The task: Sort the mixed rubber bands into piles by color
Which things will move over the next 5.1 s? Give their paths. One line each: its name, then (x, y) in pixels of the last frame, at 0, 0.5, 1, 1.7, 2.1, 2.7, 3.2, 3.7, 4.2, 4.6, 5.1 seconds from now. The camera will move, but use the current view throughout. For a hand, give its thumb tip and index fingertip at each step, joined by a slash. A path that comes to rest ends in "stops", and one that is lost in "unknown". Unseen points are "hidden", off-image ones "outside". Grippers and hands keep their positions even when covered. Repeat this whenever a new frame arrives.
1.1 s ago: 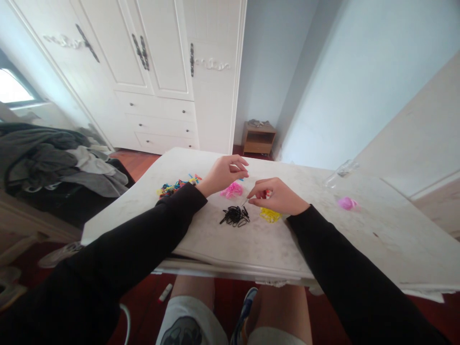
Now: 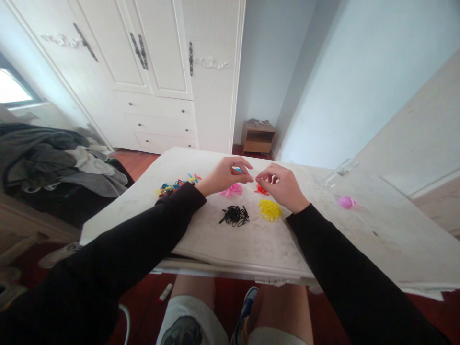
pink rubber band: (254, 180) (255, 177) (264, 166) (235, 181) hidden hidden hidden hidden hidden hidden hidden
red rubber band: hidden hidden hidden hidden hidden (254, 179) (255, 178) (254, 178) (260, 164) (268, 175) (270, 184)
left hand: (252, 179)/(251, 171) (252, 180)/(251, 179) (249, 174)/(245, 176) (231, 182)/(235, 186) (247, 180)/(246, 175) (254, 185)/(251, 180) (252, 179)/(251, 178) (251, 179)/(249, 180) (242, 171)/(240, 173) stops
right hand: (257, 179)/(258, 182) (259, 177)/(260, 181) (279, 162)/(280, 166) (268, 174)/(265, 174) (257, 183)/(257, 185) (259, 181)/(259, 185) (260, 181)/(260, 185) (257, 184)/(258, 185) (279, 165)/(281, 169) (272, 177)/(274, 180) (272, 184)/(276, 190)

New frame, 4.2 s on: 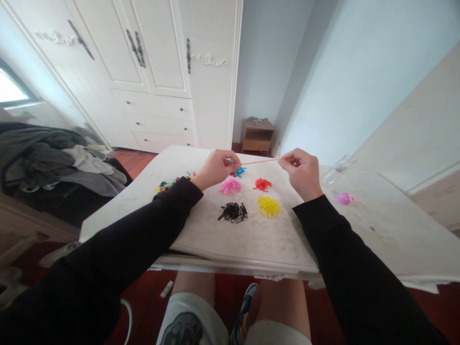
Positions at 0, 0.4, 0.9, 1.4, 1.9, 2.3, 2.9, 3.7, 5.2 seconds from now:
red rubber band: (259, 161) (267, 172) (269, 181) hidden hidden hidden hidden hidden hidden
left hand: (241, 168)/(239, 170) (240, 166)/(238, 168) (240, 168)/(237, 170) (197, 128)/(198, 138) (169, 210)/(185, 174) (172, 186)/(174, 169) (159, 199)/(157, 193) (165, 191)/(161, 192) (163, 188)/(163, 190)
right hand: (278, 161)/(279, 166) (270, 174)/(273, 177) (271, 181)/(275, 187) (274, 177)/(273, 181) (272, 180)/(272, 184) (271, 180)/(272, 184) (271, 181)/(272, 184) (270, 181)/(272, 186) (270, 184)/(271, 188)

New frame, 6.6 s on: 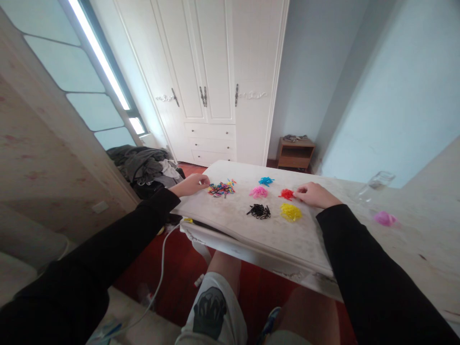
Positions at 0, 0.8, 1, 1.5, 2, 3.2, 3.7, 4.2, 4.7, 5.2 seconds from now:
black rubber band: hidden hidden hidden (256, 174) (279, 182) (271, 205) (276, 193) (281, 183) stops
left hand: (210, 185)/(208, 187) (207, 189)/(205, 190) (207, 187)/(204, 188) (256, 177)/(251, 174) (277, 184)/(275, 184) (277, 177)/(275, 176) (273, 178)/(274, 175) (277, 180)/(274, 182) stops
right hand: (294, 194)/(296, 198) (293, 194)/(296, 199) (294, 192)/(296, 196) (297, 187)/(299, 192) (282, 184)/(283, 183) (274, 207)/(276, 206) (283, 195)/(281, 197) (285, 186)/(285, 189) stops

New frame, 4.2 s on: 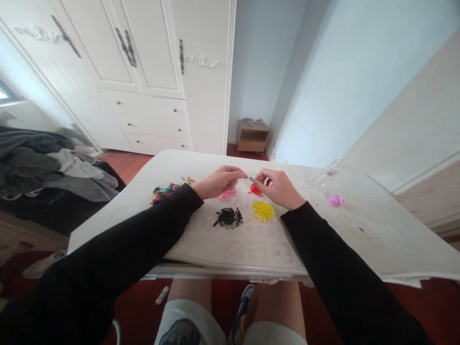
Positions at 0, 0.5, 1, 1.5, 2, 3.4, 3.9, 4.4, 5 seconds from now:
black rubber band: (252, 179) (251, 183) (250, 180) (254, 168) (252, 175) (240, 194) hidden hidden hidden
left hand: (246, 176)/(243, 179) (249, 182)/(247, 184) (248, 180)/(245, 182) (243, 174)/(237, 175) (243, 171)/(238, 172) (244, 194)/(254, 179) (241, 186)/(251, 175) (247, 179)/(247, 178) (249, 183)/(244, 185)
right hand: (256, 182)/(256, 186) (254, 185)/(256, 189) (254, 185)/(254, 187) (271, 167)/(271, 170) (256, 179)/(256, 182) (244, 194)/(246, 196) (249, 182)/(251, 185) stops

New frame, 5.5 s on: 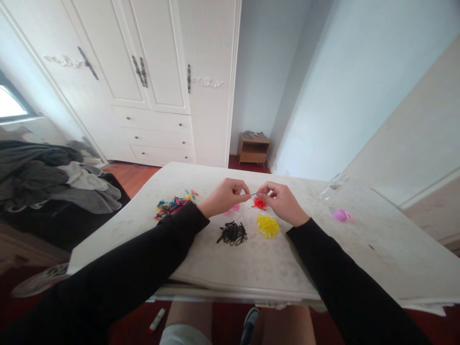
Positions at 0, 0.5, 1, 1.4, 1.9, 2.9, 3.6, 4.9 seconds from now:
blue rubber band: (254, 195) (261, 187) (237, 174) (234, 180) hidden hidden hidden hidden
yellow rubber band: hidden hidden hidden hidden hidden hidden (254, 194) (274, 219)
left hand: (251, 195)/(247, 198) (250, 196)/(246, 198) (235, 177)/(232, 181) (232, 183)/(231, 185) (232, 183)/(232, 186) (254, 202)/(252, 192) (253, 196)/(249, 195) (246, 186)/(242, 187)
right hand: (256, 193)/(258, 196) (272, 181)/(274, 184) (265, 187)/(264, 186) (261, 194)/(259, 194) (261, 198)/(260, 200) (251, 200)/(253, 203) (259, 193)/(259, 197) (279, 221)/(278, 221)

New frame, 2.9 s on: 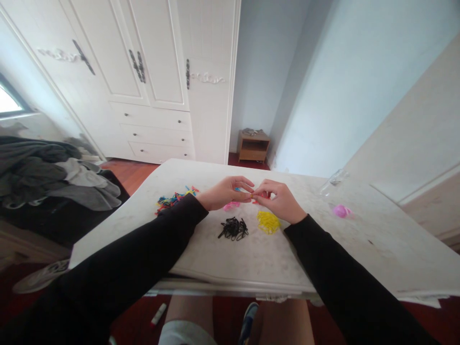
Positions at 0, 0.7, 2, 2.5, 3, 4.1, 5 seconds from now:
yellow rubber band: hidden (255, 191) (274, 215) hidden hidden hidden hidden
left hand: (255, 198)/(253, 189) (253, 193)/(249, 192) (246, 183)/(242, 184) (241, 181)/(237, 184) (175, 189)/(171, 189) (165, 199)/(163, 199) (162, 197)/(162, 197)
right hand: (252, 196)/(253, 199) (260, 190)/(260, 194) (279, 217)/(278, 217) (278, 193)/(274, 194) stops

